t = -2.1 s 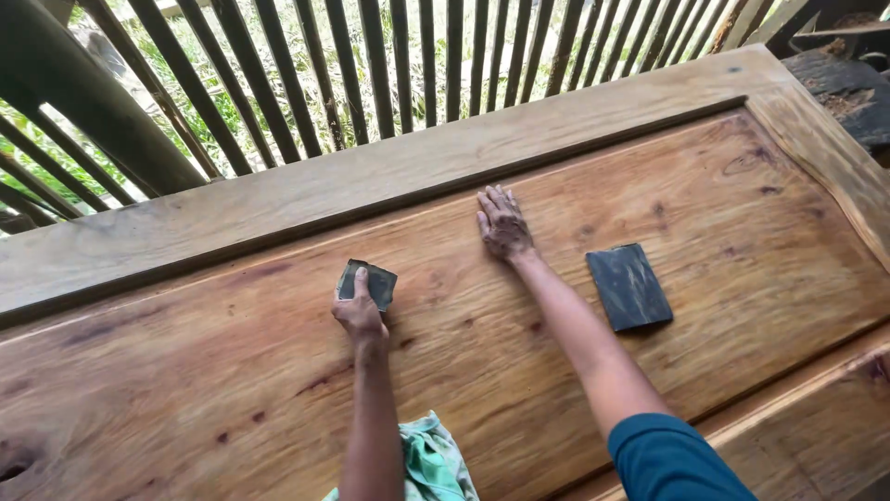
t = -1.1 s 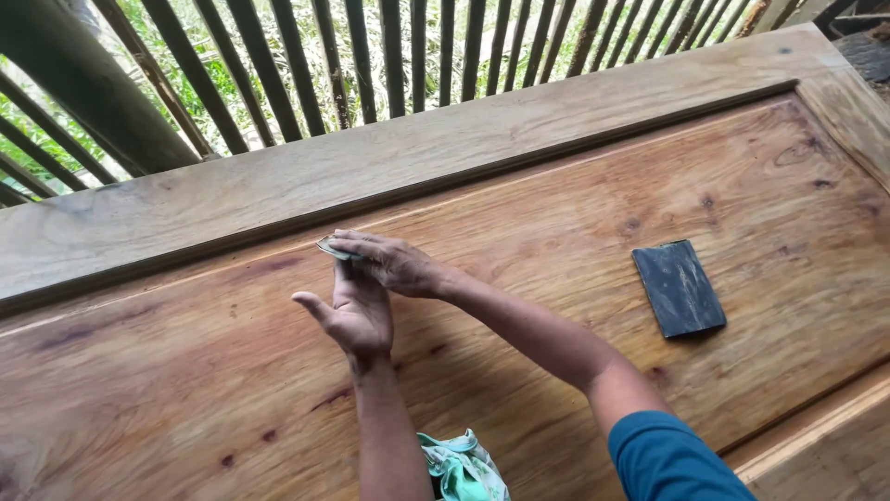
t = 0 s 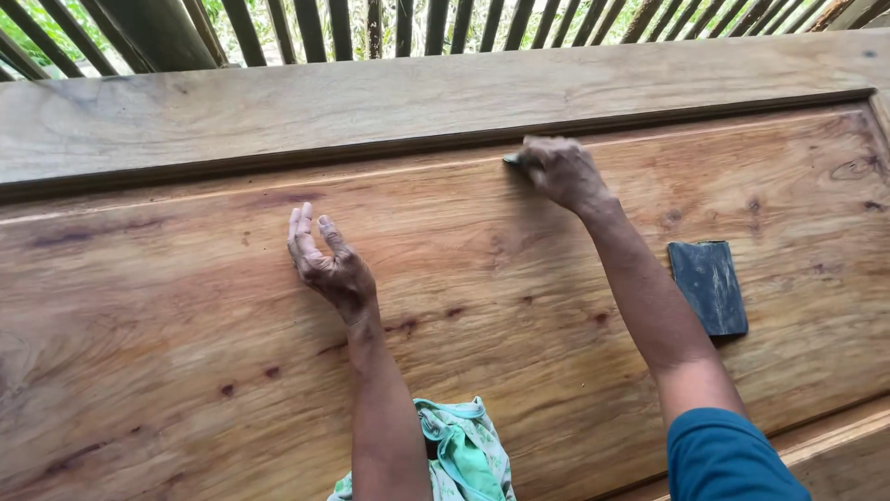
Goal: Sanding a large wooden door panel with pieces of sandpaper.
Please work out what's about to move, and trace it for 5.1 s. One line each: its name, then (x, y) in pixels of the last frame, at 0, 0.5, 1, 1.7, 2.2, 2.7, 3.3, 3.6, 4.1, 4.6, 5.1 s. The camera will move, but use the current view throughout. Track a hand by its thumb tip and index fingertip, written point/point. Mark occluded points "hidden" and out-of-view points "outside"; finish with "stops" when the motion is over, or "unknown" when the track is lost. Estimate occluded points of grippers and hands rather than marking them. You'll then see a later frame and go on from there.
small folded piece of sandpaper: (517, 163) (429, 177) (499, 168) (474, 166) (345, 186) (447, 172) (521, 162) (612, 142) (610, 150) (462, 175) (452, 177)
left hand: (324, 221)/(310, 206) (319, 222)/(311, 209) (314, 226)/(311, 214) (310, 231)/(307, 220) (298, 233)/(292, 219) (286, 243)/(274, 229) (281, 251)/(276, 235) (283, 247)/(276, 230) (295, 241)/(285, 225) (301, 240)/(291, 224) (309, 238)/(300, 223)
right hand: (522, 166)/(524, 159) (441, 182)/(426, 173) (507, 168)/(493, 164) (473, 164)/(465, 161) (342, 187)/(347, 186) (462, 169)/(452, 168) (532, 160)/(515, 162) (611, 145)/(602, 137) (611, 155)/(604, 144) (462, 169)/(460, 174) (454, 176)/(455, 180)

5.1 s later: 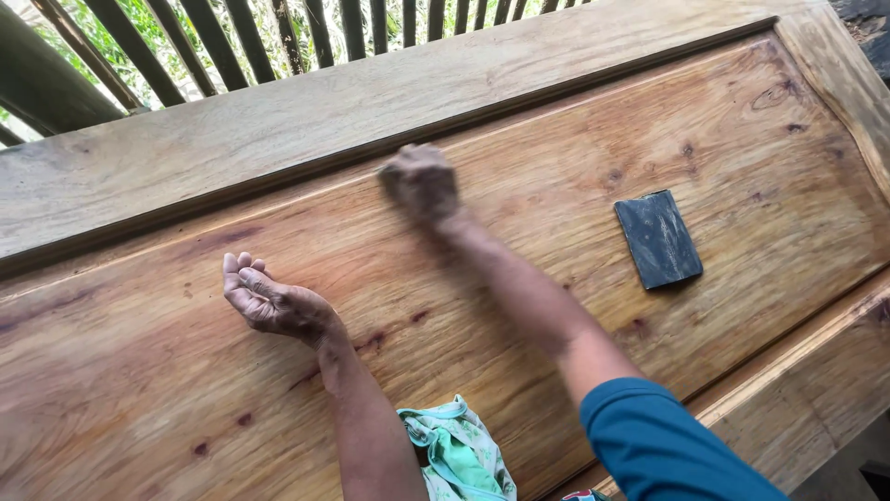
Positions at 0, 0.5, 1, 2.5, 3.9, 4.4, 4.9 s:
small folded piece of sandpaper: (389, 174) (529, 118) (345, 181) (415, 155) (166, 223) (289, 193) (417, 158)
left hand: (241, 269)/(228, 255) (239, 270)/(234, 248) (233, 266)/(224, 249) (233, 263)/(224, 249) (195, 285)/(183, 265) (206, 287)/(196, 266) (211, 288)/(204, 267)
right hand: (391, 172)/(392, 177) (533, 116)/(523, 114) (360, 171)/(349, 174) (425, 155)/(420, 151) (191, 221)/(177, 216) (307, 183)/(295, 187) (426, 156)/(419, 151)

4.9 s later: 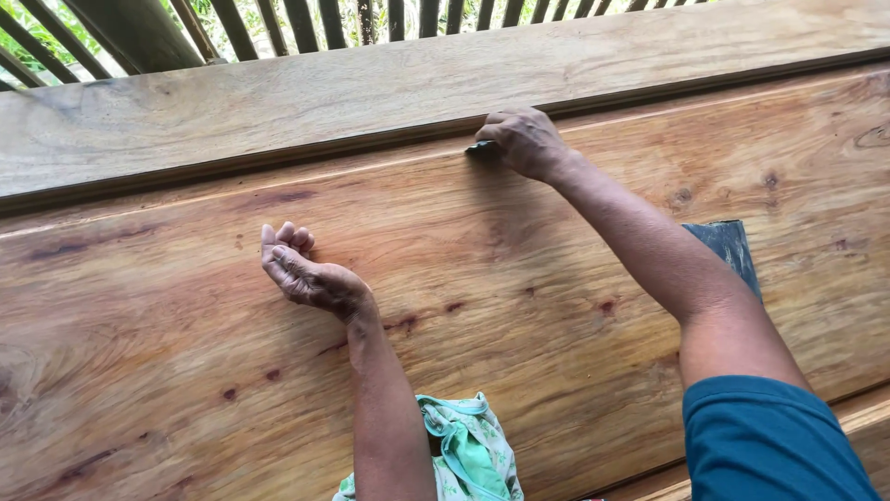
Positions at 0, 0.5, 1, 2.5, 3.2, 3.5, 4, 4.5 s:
small folded piece of sandpaper: (483, 149) (597, 129) (646, 115) (239, 179) (260, 175) (151, 189) (198, 192) (253, 169)
left hand: (274, 250)/(269, 228) (276, 255)/(270, 228) (277, 252)/(270, 226) (211, 274)/(208, 248) (211, 279)/(211, 249) (218, 279)/(214, 248) (214, 280)/(209, 256) (220, 279)/(218, 256)
right hand: (492, 147)/(486, 142) (618, 125)/(593, 120) (664, 114)/(639, 109) (264, 174)/(243, 171) (263, 169)/(255, 167) (154, 194)/(160, 190) (216, 189)/(203, 187) (259, 181)/(242, 174)

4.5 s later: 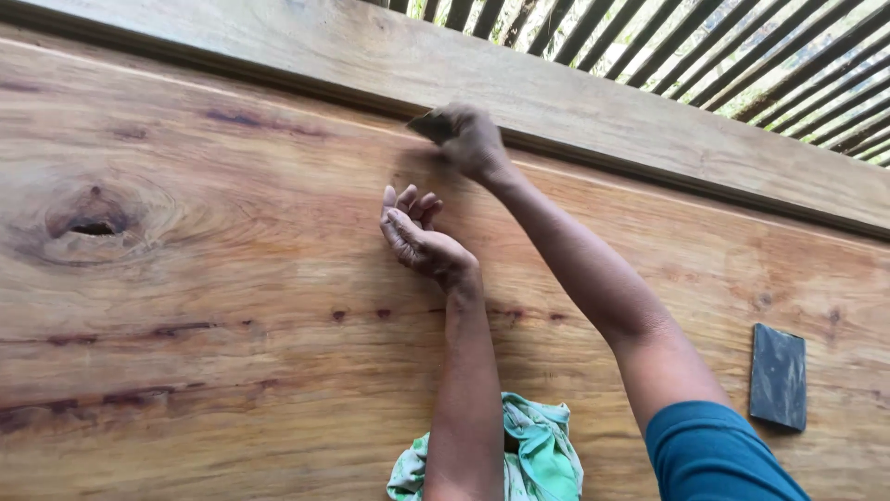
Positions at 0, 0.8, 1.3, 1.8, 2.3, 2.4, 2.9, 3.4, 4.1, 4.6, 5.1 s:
small folded piece of sandpaper: (431, 127) (518, 156) (497, 137) (480, 106) (495, 121) (494, 129) (504, 134) (554, 178) (522, 217) (522, 204) (517, 170)
left hand: (389, 213)/(390, 191) (391, 209)/(390, 188) (397, 207)/(397, 186) (399, 208)/(402, 183) (404, 205)/(404, 184) (408, 205)/(409, 184) (412, 205)/(413, 186) (488, 188)/(473, 171) (509, 207)/(508, 205) (538, 187)/(525, 178) (512, 146)/(524, 144)
right hand: (431, 139)/(419, 127) (537, 164)/(527, 157) (510, 150)/(497, 143) (488, 114)/(478, 114) (513, 134)/(498, 108) (512, 133)/(498, 119) (522, 144)/(512, 133) (547, 181)/(548, 178) (551, 220)/(549, 217) (610, 189)/(591, 199) (593, 195)/(605, 180)

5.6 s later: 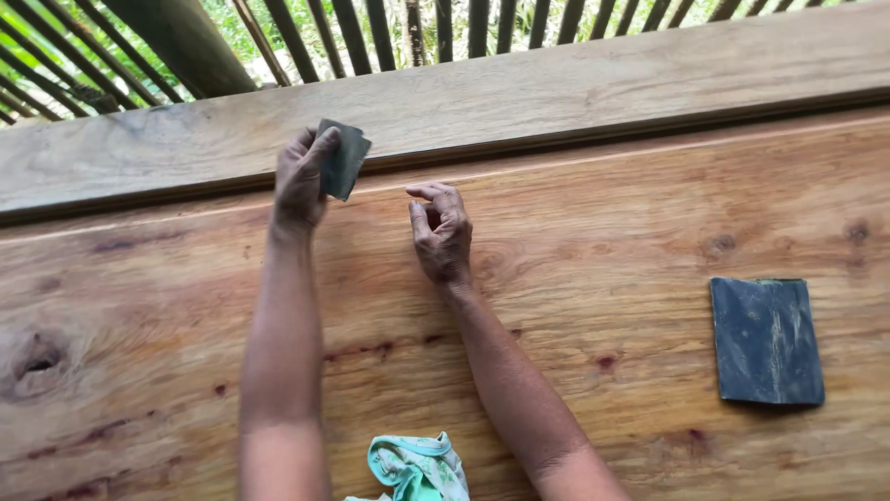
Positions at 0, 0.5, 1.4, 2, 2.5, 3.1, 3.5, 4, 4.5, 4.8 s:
small folded piece of sandpaper: (342, 159) (362, 157) (381, 151) (382, 153) (523, 136) (581, 118) (602, 122) (441, 151) (435, 160) (290, 183)
left hand: (334, 130)/(336, 137) (368, 167)/(358, 146) (396, 156)/(385, 145) (394, 160)/(376, 149) (534, 139)/(520, 128) (569, 118)/(561, 111) (606, 111)/(606, 110) (448, 152)/(433, 144) (444, 154)/(430, 151) (297, 175)/(283, 177)
right hand: (412, 202)/(406, 188) (412, 201)/(405, 191) (423, 196)/(415, 189) (500, 182)/(489, 187) (537, 186)/(505, 200) (568, 189)/(535, 192) (594, 193)/(559, 193) (595, 192)/(577, 188) (594, 196)/(576, 195) (593, 198)/(570, 195)

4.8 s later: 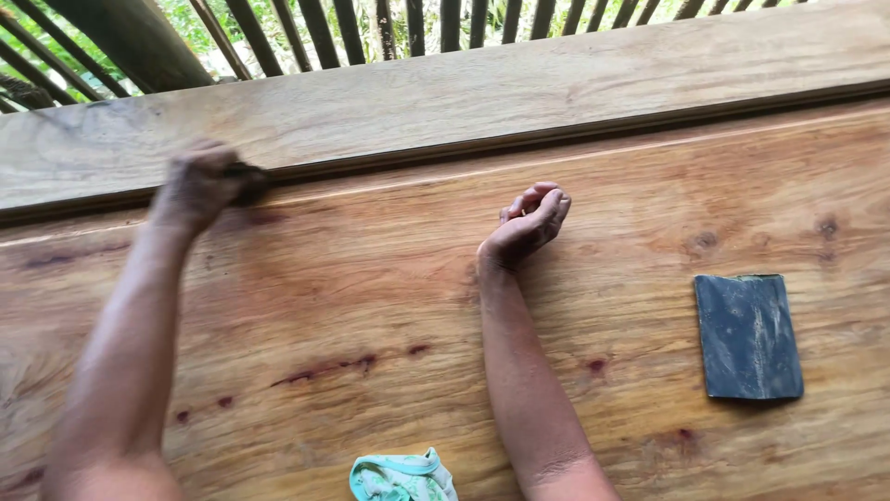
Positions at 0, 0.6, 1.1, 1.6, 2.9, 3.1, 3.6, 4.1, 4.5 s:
small folded piece of sandpaper: (248, 182) (222, 189) (327, 170) (300, 180) (213, 191) (329, 175) (333, 174) (183, 201) (444, 156)
left hand: (255, 173)/(240, 176) (234, 193)/(208, 187) (342, 173)/(325, 164) (307, 173)/(306, 165) (224, 179)/(205, 184) (328, 167)/(317, 172) (338, 165)/(326, 166) (180, 189)/(175, 191) (440, 144)/(433, 153)
right hand: (562, 195)/(539, 192) (553, 195)/(530, 195) (548, 196)/(526, 196) (543, 202)/(521, 201) (519, 201)/(500, 201) (525, 203)/(507, 202) (532, 200)/(509, 201) (540, 197)/(514, 196) (543, 195)/(518, 194)

